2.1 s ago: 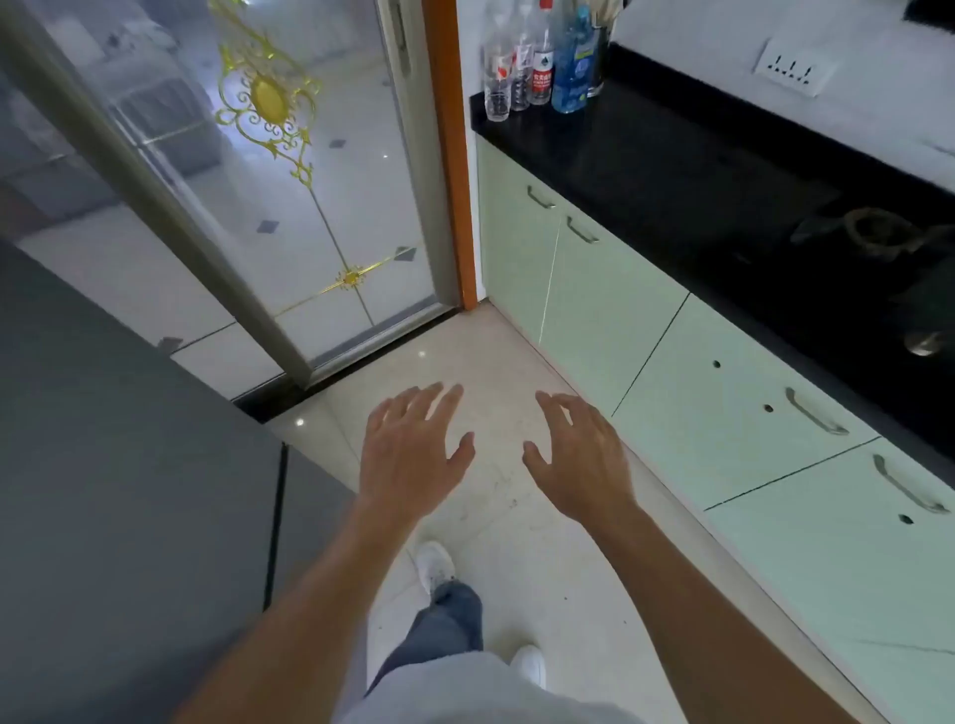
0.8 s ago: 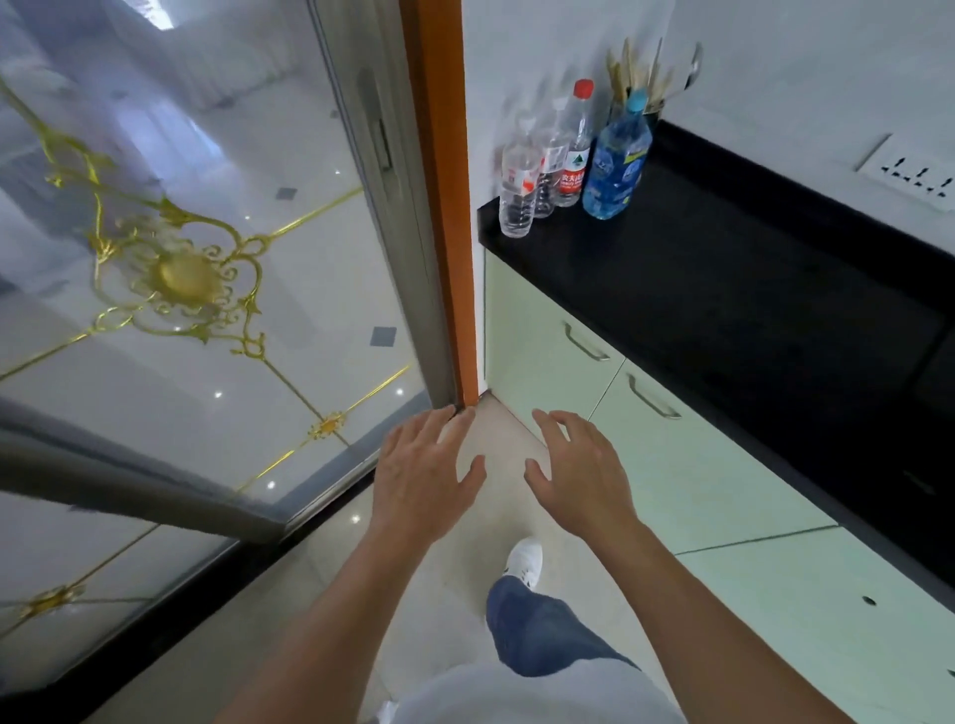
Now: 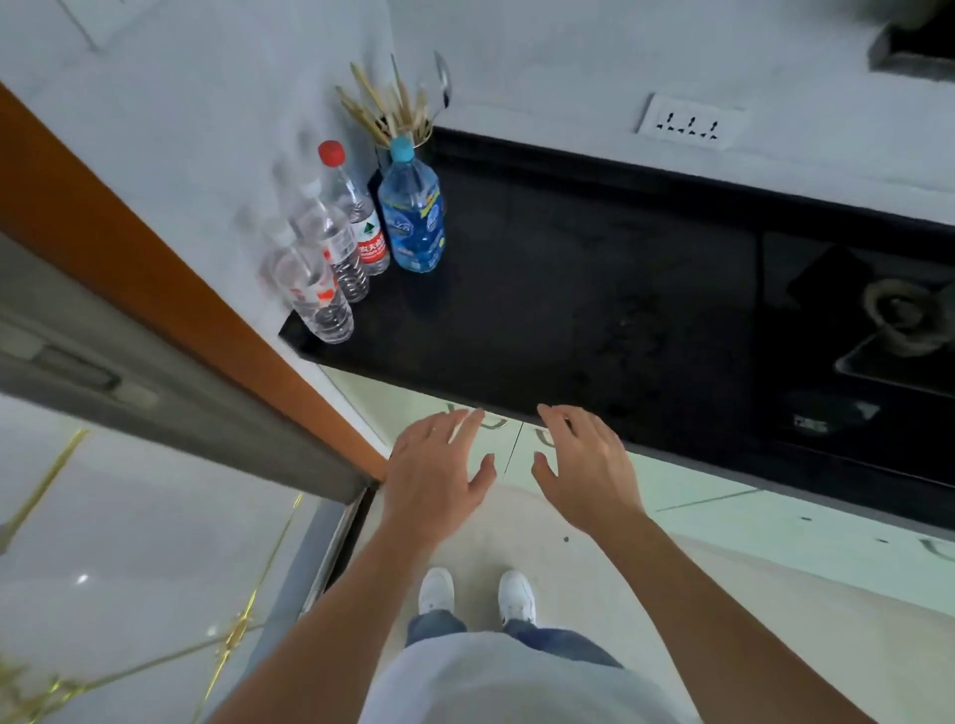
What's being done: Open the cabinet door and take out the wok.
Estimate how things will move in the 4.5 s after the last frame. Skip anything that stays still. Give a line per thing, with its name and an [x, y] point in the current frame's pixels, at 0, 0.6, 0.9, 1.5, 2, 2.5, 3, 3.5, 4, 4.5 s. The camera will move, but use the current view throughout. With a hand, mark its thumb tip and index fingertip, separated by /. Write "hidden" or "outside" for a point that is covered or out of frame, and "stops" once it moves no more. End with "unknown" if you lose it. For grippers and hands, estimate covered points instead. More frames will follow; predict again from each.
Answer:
light green cabinet door: [418, 411] [418, 411] [418, 411] [443, 429] [403, 449] [379, 472] [362, 460] [342, 469] [324, 450] [336, 456]
light green cabinet door: [649, 478] [649, 478] [649, 478] [607, 473] [618, 521] [634, 575] [646, 578] [646, 583] [670, 587] [687, 572]
left hand: [495, 456]/[475, 419] [479, 461]/[473, 428] [490, 465]/[489, 426] [471, 490]/[476, 451] [427, 561]/[425, 514] [426, 558]/[395, 543] [421, 554]/[461, 510] [378, 602]/[391, 540] [313, 590]/[327, 536] [350, 573]/[359, 523]
right hand: [538, 457]/[547, 414] [533, 494]/[548, 461] [534, 478]/[550, 444] [536, 498]/[549, 471] [538, 578]/[552, 555] [573, 645]/[605, 658] [584, 639]/[592, 562] [561, 648]/[577, 589] [585, 672]/[608, 620] [541, 626]/[564, 577]

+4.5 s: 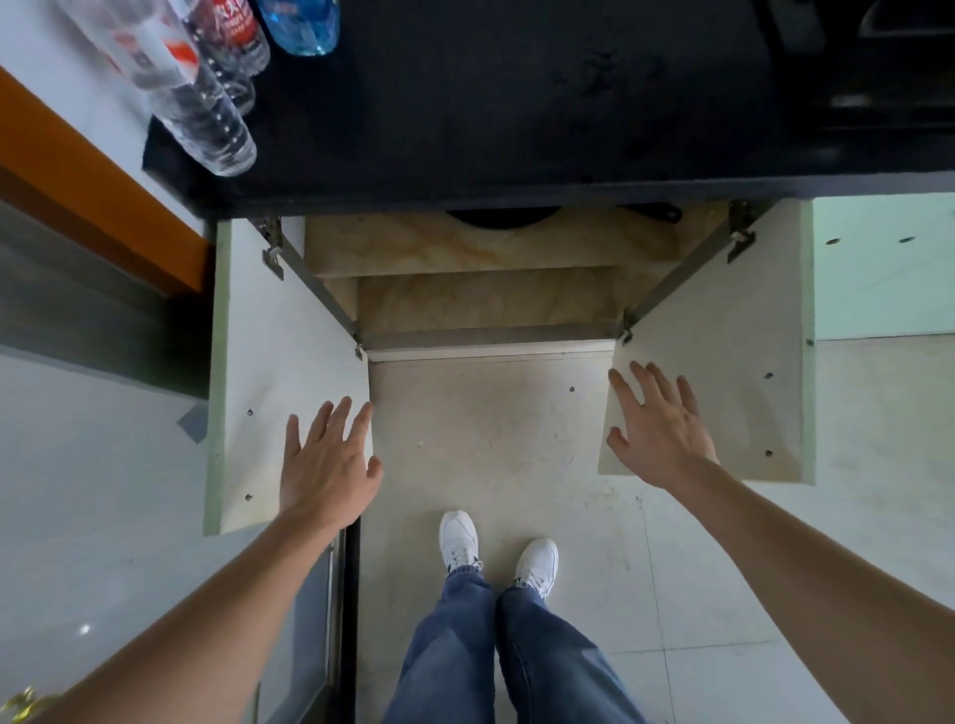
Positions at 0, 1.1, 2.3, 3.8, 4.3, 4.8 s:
black wok with handle: [503, 216] [503, 216] [531, 219] [534, 229] [535, 233] [541, 262]
left hand: [375, 454]/[362, 399] [587, 301]/[574, 266] [540, 275]/[534, 255] [564, 306]/[565, 318] [562, 314]/[560, 322] [570, 361]/[572, 373]
right hand: [611, 428]/[618, 370] [627, 232]/[665, 197] [552, 283]/[556, 292] [533, 346]/[534, 351] [535, 355]/[538, 362] [548, 397]/[551, 414]

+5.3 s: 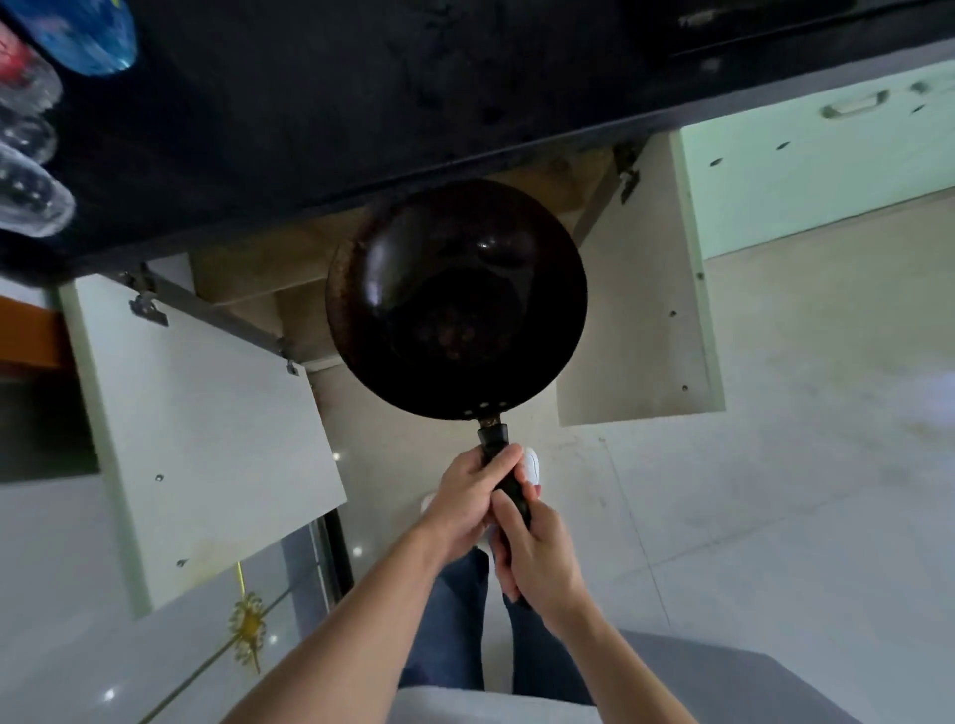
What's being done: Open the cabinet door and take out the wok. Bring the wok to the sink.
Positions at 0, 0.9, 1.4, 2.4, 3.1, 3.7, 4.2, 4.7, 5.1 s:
black wok with handle: [458, 299] [546, 453] [817, 540] outside outside outside outside outside outside
left hand: [522, 451]/[523, 479] [598, 716]/outside outside outside outside outside outside outside outside
right hand: [499, 500]/[494, 543] outside outside outside outside outside outside outside outside

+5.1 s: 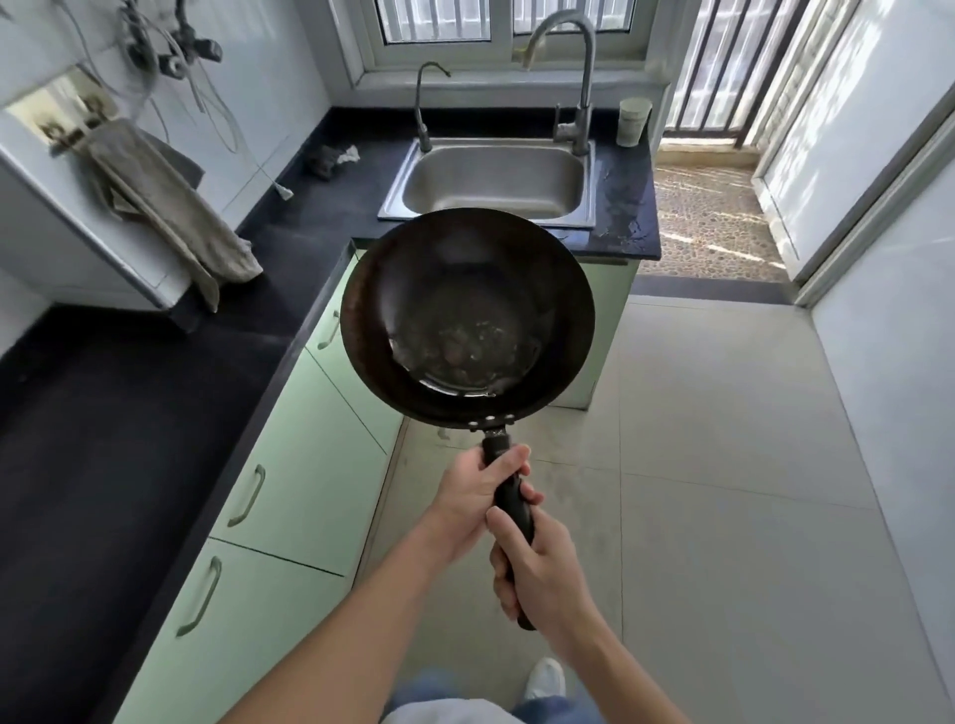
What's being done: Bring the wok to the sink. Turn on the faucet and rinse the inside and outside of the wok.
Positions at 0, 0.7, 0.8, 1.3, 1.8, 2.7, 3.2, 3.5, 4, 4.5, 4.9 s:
black wok with handle: [467, 318] [447, 168] [446, 151] [472, 137] [496, 140] [492, 163] [492, 158] [491, 157] [485, 151] [493, 151] [498, 151]
left hand: [527, 452]/[522, 466] [491, 260]/[486, 269] [487, 242]/[483, 251] [503, 212]/[498, 219] [523, 201]/[519, 205] [502, 208]/[503, 214] [497, 205]/[501, 220] [494, 202]/[498, 210] stops
right hand: [491, 517]/[499, 545] [462, 292]/[464, 308] [459, 274]/[461, 289] [477, 233]/[478, 247] [502, 216]/[505, 228] [480, 230]/[475, 235] [484, 223]/[475, 225] [483, 226]/[474, 237] [524, 212]/[518, 228] [546, 144]/[554, 138] [547, 120]/[559, 104]

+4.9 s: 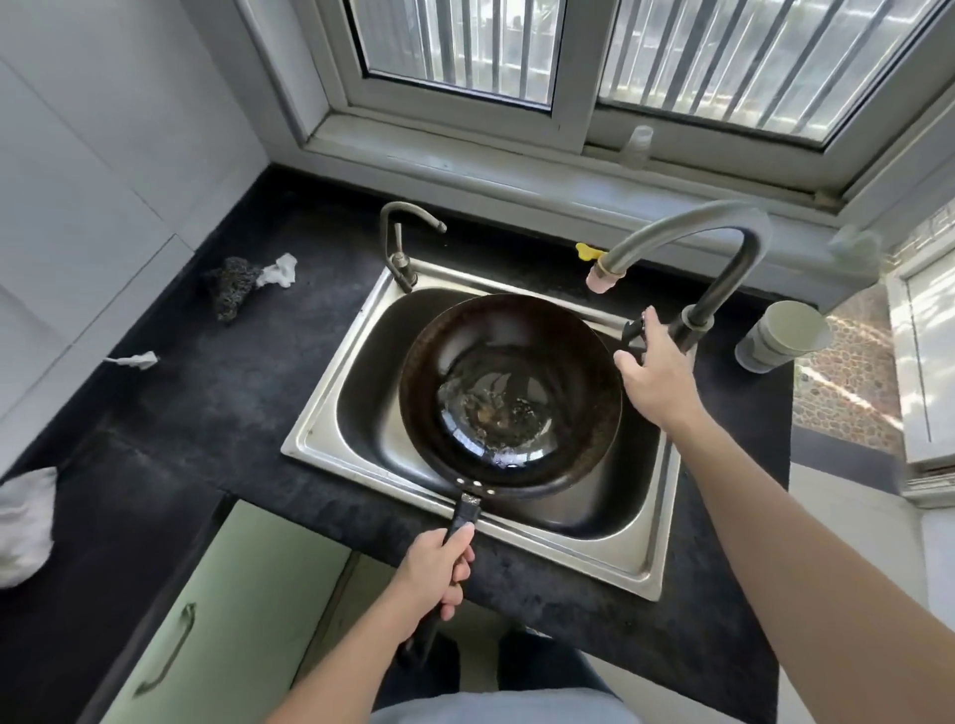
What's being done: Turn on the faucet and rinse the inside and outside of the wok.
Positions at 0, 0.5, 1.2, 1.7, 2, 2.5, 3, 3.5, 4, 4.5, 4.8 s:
black wok with handle: [510, 394] [512, 395] [512, 395] [509, 396] [500, 399] [492, 400] [487, 400] [497, 402] [478, 408] [485, 418] [449, 415]
left hand: [471, 527]/[470, 561] [475, 532]/[471, 564] [475, 533]/[471, 563] [476, 538]/[469, 563] [470, 545]/[456, 567] [465, 568]/[463, 580] [460, 606]/[449, 630] [440, 610]/[430, 641] [438, 631]/[428, 672] [451, 636]/[438, 680] [414, 625]/[407, 675]
right hand: [620, 355]/[651, 312] [610, 358]/[636, 311] [608, 361]/[633, 312] [598, 448]/[619, 413] [510, 521]/[521, 516] [440, 522]/[450, 563] [427, 524]/[431, 539] [411, 530]/[425, 554] [413, 544]/[421, 554] [417, 553]/[434, 559] [388, 555]/[403, 565]

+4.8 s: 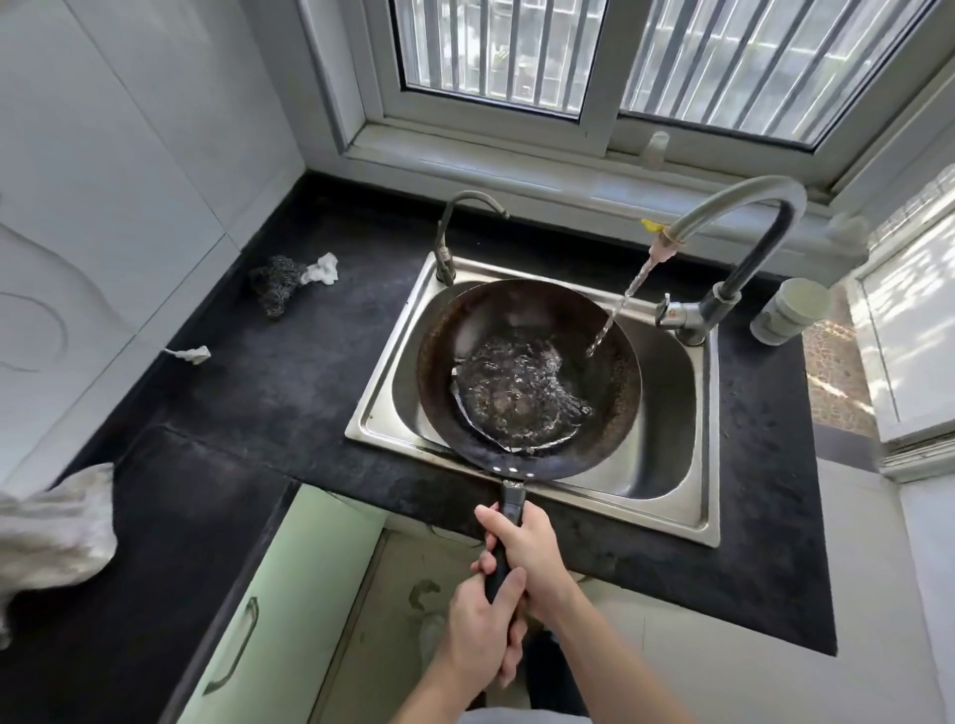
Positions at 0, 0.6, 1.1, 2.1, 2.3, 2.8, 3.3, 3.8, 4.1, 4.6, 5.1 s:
black wok with handle: [528, 379] [556, 380] [528, 373] [537, 367] [544, 377] [537, 374] [572, 385] [564, 376] [542, 371] [547, 377] [563, 386]
left hand: [516, 572]/[517, 617] [535, 566]/[530, 610] [517, 558]/[516, 604] [525, 541]/[525, 587] [526, 557]/[526, 601] [528, 554]/[526, 596] [551, 557]/[546, 595] [551, 566]/[541, 607] [530, 574]/[525, 608] [529, 564]/[522, 592] [541, 554]/[536, 602]
right hand: [478, 513]/[494, 521] [503, 513]/[515, 511] [476, 504]/[494, 506] [487, 498]/[500, 496] [493, 512]/[505, 513] [490, 510]/[504, 507] [518, 517]/[533, 514] [509, 512]/[524, 507] [485, 508]/[503, 511] [485, 514]/[502, 514] [506, 510]/[523, 515]

